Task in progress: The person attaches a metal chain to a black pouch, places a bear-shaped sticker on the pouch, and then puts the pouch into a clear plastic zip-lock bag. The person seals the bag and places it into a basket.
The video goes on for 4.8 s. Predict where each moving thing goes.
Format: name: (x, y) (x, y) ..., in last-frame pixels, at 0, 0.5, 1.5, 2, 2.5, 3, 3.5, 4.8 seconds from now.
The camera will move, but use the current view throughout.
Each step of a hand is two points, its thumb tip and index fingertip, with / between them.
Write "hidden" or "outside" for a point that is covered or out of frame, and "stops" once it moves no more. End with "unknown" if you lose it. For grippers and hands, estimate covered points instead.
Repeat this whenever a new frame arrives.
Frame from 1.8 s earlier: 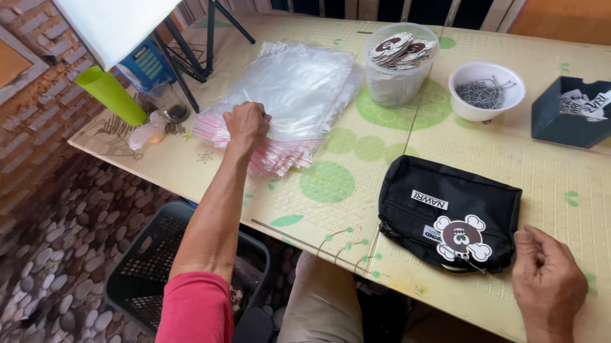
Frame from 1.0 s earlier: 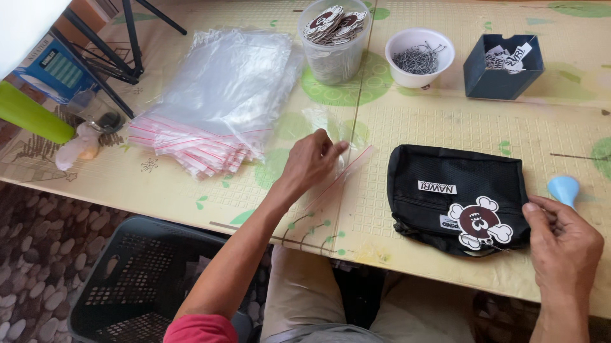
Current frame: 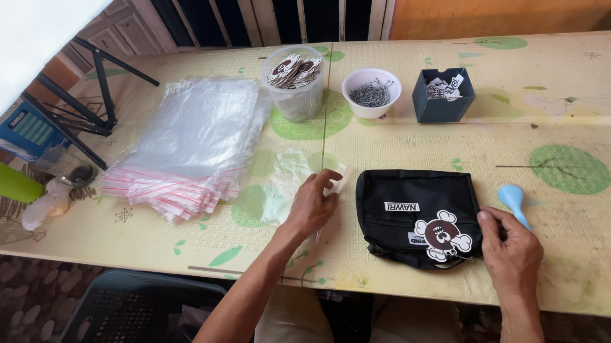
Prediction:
black pouch with skull tag: (418, 215) (418, 215) (418, 215) (418, 215) (418, 215) (418, 215) (412, 214) (396, 206)
left hand: (331, 195)/(339, 179) (332, 191)/(345, 179) (340, 196)/(337, 185) (317, 187)/(339, 167) (312, 182)/(337, 160) (348, 186)/(349, 172) (341, 185)/(359, 178) (354, 207)/(357, 170)
right hand: (485, 216)/(482, 211) (486, 215)/(481, 208) (337, 246)/(335, 221) (324, 249)/(332, 233) (328, 244)/(328, 229) (375, 236)/(371, 218) (385, 246)/(365, 227) (358, 239)/(363, 226)

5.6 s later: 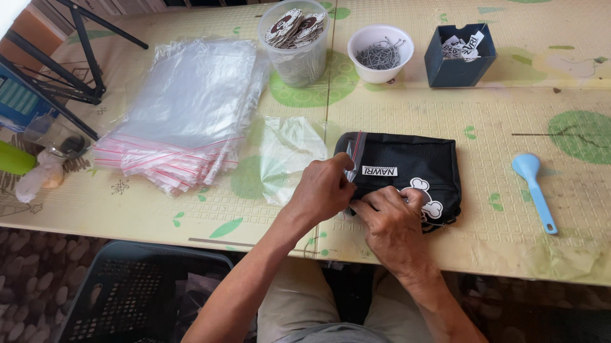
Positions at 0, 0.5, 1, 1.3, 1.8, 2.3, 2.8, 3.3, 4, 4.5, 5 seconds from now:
black pouch with skull tag: (398, 179) (394, 180) (378, 178) (372, 176) (361, 181) (364, 181) (351, 177) (370, 184) (354, 184) (340, 183) (340, 183)
clear zip-lock bag: (304, 164) (302, 165) (291, 162) (286, 164) (291, 165) (297, 166) (286, 163) (295, 176) stops
left hand: (348, 184)/(350, 169) (349, 182)/(350, 169) (352, 179)/(351, 168) (338, 129)/(340, 124) (353, 130)/(352, 134) (361, 190)/(339, 178) (346, 186)/(341, 184) (372, 192)/(367, 186) (358, 135)/(355, 139) (365, 155)/(356, 147) (356, 169)/(352, 166)
right hand: (359, 210)/(354, 210) (445, 177)/(458, 166) (430, 174)/(440, 160) (426, 173)/(434, 156) (412, 174)/(423, 152) (416, 227)/(407, 194) (390, 223)/(389, 194) (422, 219)/(422, 195) (401, 200)/(400, 188) (392, 200)/(392, 187) (381, 208)/(383, 187)

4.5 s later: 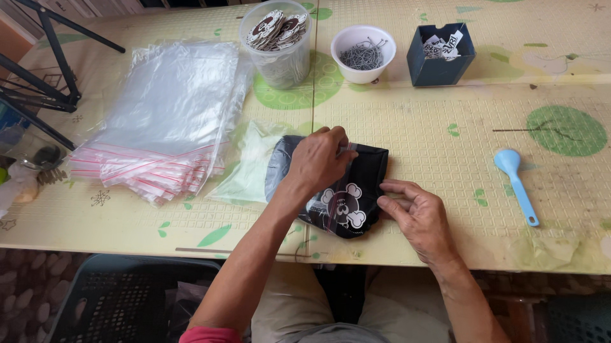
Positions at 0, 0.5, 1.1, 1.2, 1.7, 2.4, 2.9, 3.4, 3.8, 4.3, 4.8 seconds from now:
clear zip-lock bag: (284, 173) (284, 175) (282, 173) (282, 173) (283, 174) (281, 176) (280, 177) (289, 176) (294, 172) (303, 172) (303, 172)
left hand: (352, 155)/(344, 147) (344, 169)/(340, 167) (346, 174)/(341, 166) (344, 173)/(339, 168) (343, 173)/(339, 164) (349, 170)/(340, 163) (352, 169)/(343, 161) (361, 170)/(357, 163) (368, 170)/(362, 163) (374, 169)/(370, 163) (370, 168)/(365, 161)
right hand: (380, 199)/(381, 186) (370, 208)/(371, 186) (368, 208)/(367, 191) (367, 208)/(368, 190) (367, 208)/(370, 191) (377, 182)/(373, 173) (374, 153)/(378, 147) (387, 161)/(366, 134) (383, 154)/(375, 130) (374, 158)/(367, 137) (377, 153)/(383, 141)

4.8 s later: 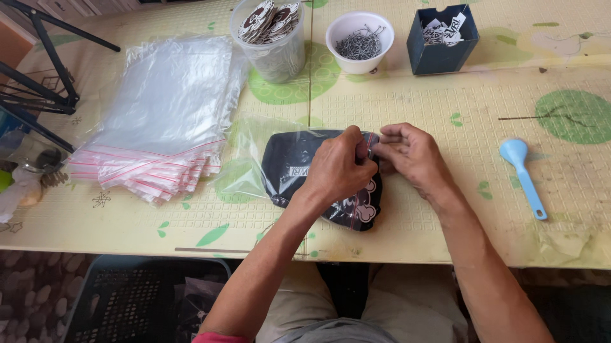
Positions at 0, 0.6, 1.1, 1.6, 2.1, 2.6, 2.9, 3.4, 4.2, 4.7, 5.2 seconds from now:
black pouch with skull tag: (322, 177) (317, 176) (316, 175) (344, 173) (357, 176) (346, 172) (335, 169) (312, 168) (326, 173) (332, 173) (332, 174)
clear zip-lock bag: (298, 170) (295, 171) (300, 172) (328, 172) (341, 173) (335, 172) (333, 171) (326, 171) (339, 174) (346, 174) (348, 176)
left hand: (366, 163)/(360, 156) (367, 154)/(355, 150) (236, 151)/(217, 147) (271, 175)/(252, 156) (273, 190)/(251, 168) (273, 191)/(245, 168) (281, 190)/(246, 168) (274, 189)/(244, 169) (370, 201)/(344, 136) (371, 200)/(355, 141) (333, 167)/(342, 124)
right hand: (374, 147)/(381, 134) (369, 191)/(366, 184) (361, 184)/(362, 179) (384, 180)/(397, 183) (411, 181)/(422, 181) (407, 173)/(413, 178) (394, 161)/(409, 163) (377, 162)/(384, 160) (366, 161)/(379, 125) (341, 171)/(361, 142) (325, 161)/(347, 139)

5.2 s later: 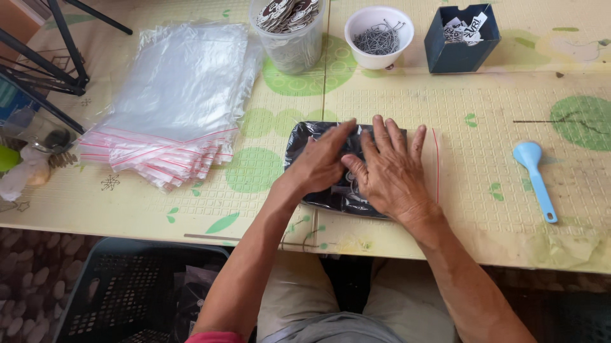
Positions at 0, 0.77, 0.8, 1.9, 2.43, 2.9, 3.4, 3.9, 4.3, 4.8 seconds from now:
left hand: (348, 162)/(360, 118) (366, 179)/(354, 136) (366, 179)/(354, 135) (437, 190)/(423, 148) (437, 190)/(434, 157) (436, 187)/(434, 156) unknown
right hand: (342, 155)/(363, 134) (359, 186)/(360, 138) (359, 186)/(361, 138) (439, 132)/(445, 128) (436, 133)/(435, 126) (434, 130)/(437, 123) (434, 128)/(439, 124) (439, 135)/(448, 127) (435, 130)/(450, 126) (441, 131)/(448, 125)

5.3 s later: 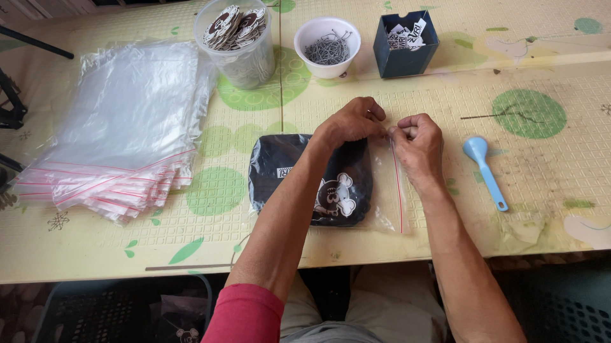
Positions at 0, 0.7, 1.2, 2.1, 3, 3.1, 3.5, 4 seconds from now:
right hand: (393, 130)/(399, 126) (394, 134)/(402, 127) (391, 138)/(401, 130) (389, 145)/(400, 136) (393, 153)/(405, 144) (394, 155)/(406, 145) (395, 160)/(409, 149) (394, 164)/(409, 156)

